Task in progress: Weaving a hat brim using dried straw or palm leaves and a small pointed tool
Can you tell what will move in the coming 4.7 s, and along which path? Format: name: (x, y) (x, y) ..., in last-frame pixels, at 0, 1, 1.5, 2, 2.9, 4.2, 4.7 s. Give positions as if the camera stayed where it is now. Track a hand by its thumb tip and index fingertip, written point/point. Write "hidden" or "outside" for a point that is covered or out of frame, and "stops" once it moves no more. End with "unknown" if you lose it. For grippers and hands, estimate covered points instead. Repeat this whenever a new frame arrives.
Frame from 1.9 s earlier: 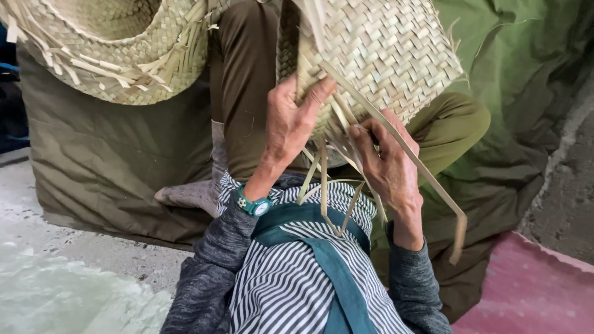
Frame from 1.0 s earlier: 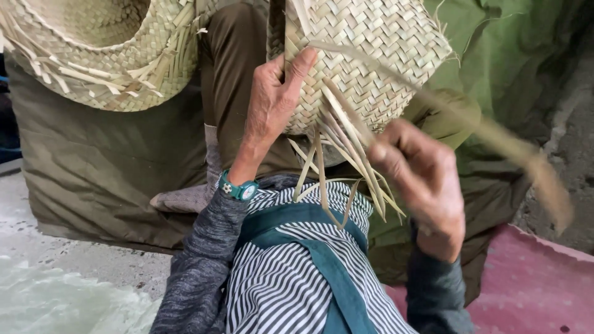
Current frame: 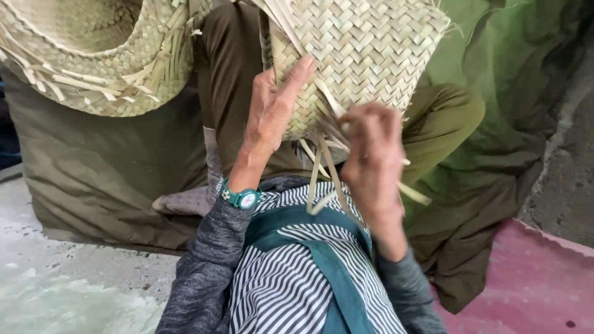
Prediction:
left hand: (307, 67)/(315, 69) (314, 84)/(312, 61) (316, 86)/(314, 58) (318, 87)/(307, 53) (326, 82)/(315, 66) (321, 75)/(327, 67) (322, 80)/(322, 72)
right hand: (354, 126)/(344, 118) (388, 138)/(383, 106) (352, 125)/(346, 103) (352, 129)/(346, 101) (360, 131)/(350, 105) (351, 117)/(348, 98) (352, 109)/(349, 98)

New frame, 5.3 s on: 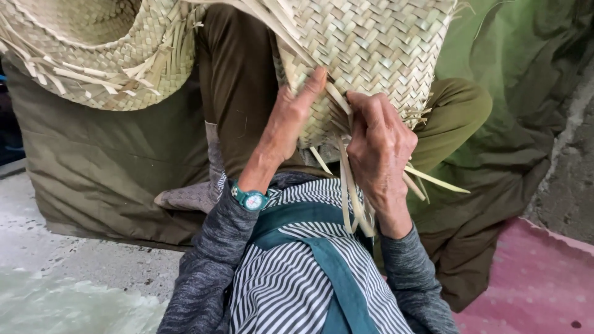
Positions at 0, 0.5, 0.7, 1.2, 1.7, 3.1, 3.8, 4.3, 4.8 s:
unfinished woven straw hat: (364, 58) (365, 50) (368, 49) (365, 53) (366, 57) (373, 54) stops
left hand: (319, 71)/(335, 80) (268, 59)/(266, 44) (303, 36)/(291, 33) outside (328, 85)/(314, 84) (323, 79)/(316, 80) (330, 78)/(330, 70) (326, 85)/(322, 73) (321, 86)/(325, 78)
right hand: (358, 104)/(348, 96) (354, 108)/(349, 95) (357, 109)/(351, 97) (350, 112)/(356, 110) (347, 116)/(355, 107) (349, 103)/(363, 106) (349, 107)/(357, 105) (353, 105)/(362, 106) (353, 102)/(363, 105)

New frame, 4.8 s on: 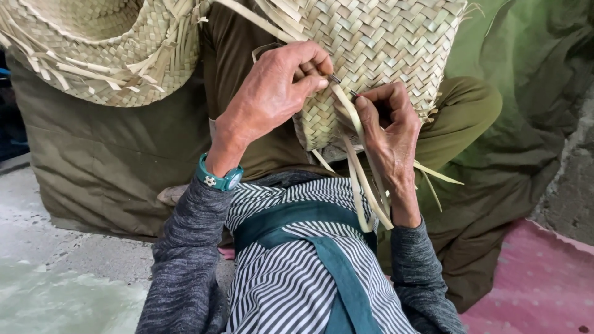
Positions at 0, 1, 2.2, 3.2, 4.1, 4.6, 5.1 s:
unfinished woven straw hat: (379, 54) (379, 52) (382, 51) (379, 52) (373, 58) (368, 58) (366, 59)
left hand: (322, 85)/(326, 77) (328, 79)/(326, 76) (325, 87)/(343, 69) (335, 85)/(330, 81) (324, 85)/(313, 83) (288, 81)/(263, 82) (341, 82)/(335, 82)
right hand: (355, 102)/(365, 105) (360, 97)/(369, 102) (359, 99)/(370, 102) (363, 99)/(371, 102) (349, 110)/(352, 104) (358, 113)/(355, 92) (354, 103)/(353, 92)

